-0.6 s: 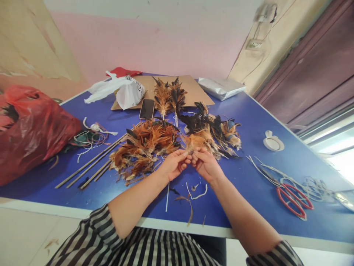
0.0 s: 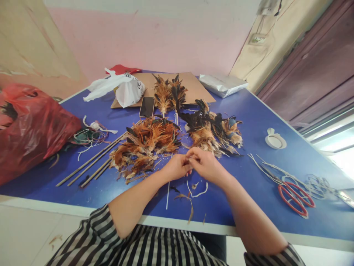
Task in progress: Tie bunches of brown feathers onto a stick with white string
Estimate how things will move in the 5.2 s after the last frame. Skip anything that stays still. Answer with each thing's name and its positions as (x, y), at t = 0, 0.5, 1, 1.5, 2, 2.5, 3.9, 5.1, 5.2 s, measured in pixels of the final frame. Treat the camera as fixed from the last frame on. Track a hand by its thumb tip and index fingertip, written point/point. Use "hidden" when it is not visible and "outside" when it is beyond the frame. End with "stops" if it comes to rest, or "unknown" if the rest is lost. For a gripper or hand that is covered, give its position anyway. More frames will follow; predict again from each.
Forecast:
small tuft of tan feathers: (193, 144) (193, 144) (190, 148) (193, 150) (191, 153) (190, 154) (192, 155) (189, 159) (190, 155)
left hand: (194, 168)/(192, 171) (190, 154)/(189, 153) (190, 156)/(189, 154) (193, 159)/(192, 159) (196, 160)/(194, 163) (194, 162)/(192, 164) (191, 165)/(192, 166) stops
right hand: (192, 162)/(188, 160) (197, 151)/(198, 151) (192, 157)/(191, 153) (193, 153)/(193, 157) (194, 154)/(195, 158) (195, 155)/(193, 153) (196, 163)/(189, 165) (191, 158)/(188, 157) (195, 155)/(192, 152)

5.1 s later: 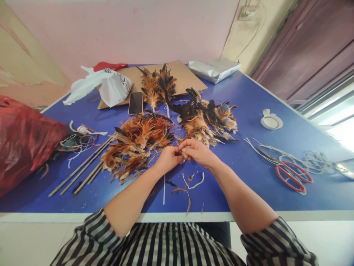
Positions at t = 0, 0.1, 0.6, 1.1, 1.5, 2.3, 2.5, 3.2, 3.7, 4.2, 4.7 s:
right hand: (184, 151)/(181, 149) (187, 147)/(184, 145) (189, 154)/(185, 154) (191, 154)/(188, 156) (189, 155)/(187, 158) (188, 155)/(184, 157) (189, 156)/(185, 158) (189, 156)/(186, 157) (189, 156)/(184, 155) (191, 156)/(189, 155) (194, 155)/(192, 154)

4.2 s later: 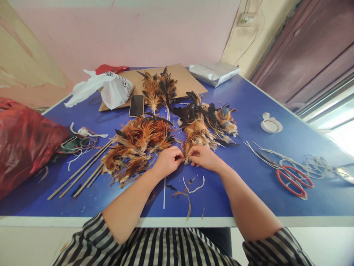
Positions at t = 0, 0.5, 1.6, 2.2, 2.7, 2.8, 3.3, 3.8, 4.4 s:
small tuft of tan feathers: (186, 153) (186, 152) (185, 152) (162, 129) hidden hidden hidden hidden hidden
bunch of brown and black feathers: hidden hidden hidden hidden hidden hidden hidden (221, 118) (209, 124)
left hand: (183, 160)/(183, 161) (181, 161)/(182, 162) (182, 164)/(182, 166) (167, 142)/(164, 141) (173, 154)/(169, 151) (180, 159)/(178, 155) (169, 146)/(167, 142) (199, 152)/(199, 155) (195, 151)/(196, 153)
right hand: (191, 159)/(190, 159) (194, 159)/(193, 157) (191, 154)/(192, 159) (197, 143)/(196, 144) (217, 136)/(215, 136) (218, 136)/(216, 136) (205, 139)/(206, 138) (209, 129)/(208, 130) (212, 130)/(212, 131)

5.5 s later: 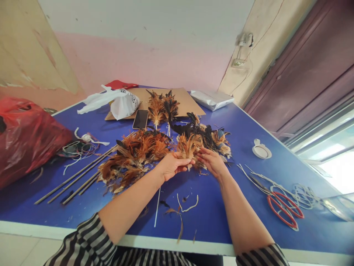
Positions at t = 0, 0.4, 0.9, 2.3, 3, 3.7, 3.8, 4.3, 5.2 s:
bunch of brown and black feathers: (189, 149) (184, 150) (181, 149) (189, 152) (190, 152) (195, 152) (195, 152) (190, 151) (189, 152)
left hand: (192, 161)/(193, 158) (189, 165)/(188, 161) (187, 163)/(185, 161) (186, 162)/(188, 163) (187, 165)/(187, 166) (180, 159)/(179, 157) (181, 160)/(181, 160) (187, 163)/(185, 169) (184, 163)/(185, 164)
right hand: (201, 155)/(201, 149) (193, 158)/(192, 160) (188, 165)/(186, 166) (190, 160)/(189, 160) (188, 161)/(187, 161) (195, 154)/(195, 154) (195, 153)/(196, 154) (186, 159)/(186, 161) (189, 160)/(188, 162)

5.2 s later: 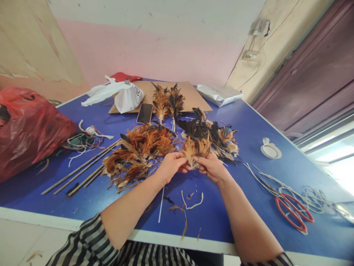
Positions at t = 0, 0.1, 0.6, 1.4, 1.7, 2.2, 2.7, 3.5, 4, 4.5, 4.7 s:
bunch of brown and black feathers: (195, 149) (195, 149) (196, 148) (198, 149) (198, 149) (203, 148) (199, 148) (200, 149) (195, 149) stops
left hand: (190, 160)/(190, 162) (191, 160)/(190, 162) (193, 161)/(192, 163) (191, 161)/(190, 162) (188, 157)/(187, 159) (183, 154)/(182, 154) (190, 161)/(189, 160) (184, 155)/(182, 154) (191, 160)/(188, 159) (192, 163)/(190, 162) (192, 163)/(191, 164)
right hand: (195, 158)/(194, 159) (196, 156)/(195, 158) (195, 154)/(197, 157) (196, 155)/(198, 157) (196, 155)/(196, 155) (203, 152)/(204, 154) (197, 153)/(199, 154) (197, 153)/(199, 153) (192, 157)/(195, 159) stops

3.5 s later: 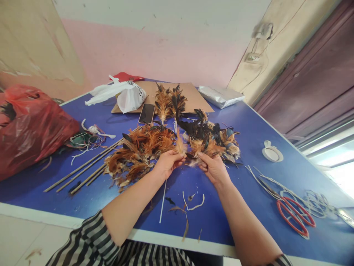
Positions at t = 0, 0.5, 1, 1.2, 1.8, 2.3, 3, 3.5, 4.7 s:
left hand: (186, 156)/(184, 155) (193, 161)/(190, 160) (194, 164)/(192, 163) (194, 164)/(192, 165) (190, 160)/(191, 160) (191, 161)/(191, 161) (192, 166)/(192, 168) (193, 164)/(193, 164) (192, 162)/(192, 164)
right hand: (199, 154)/(201, 154) (194, 158)/(197, 160) (194, 158)/(196, 159) (193, 158)/(195, 159) (194, 158)/(198, 161) (192, 158)/(196, 162) (190, 160)/(192, 161) (194, 158)/(196, 159) (192, 159)/(194, 161)

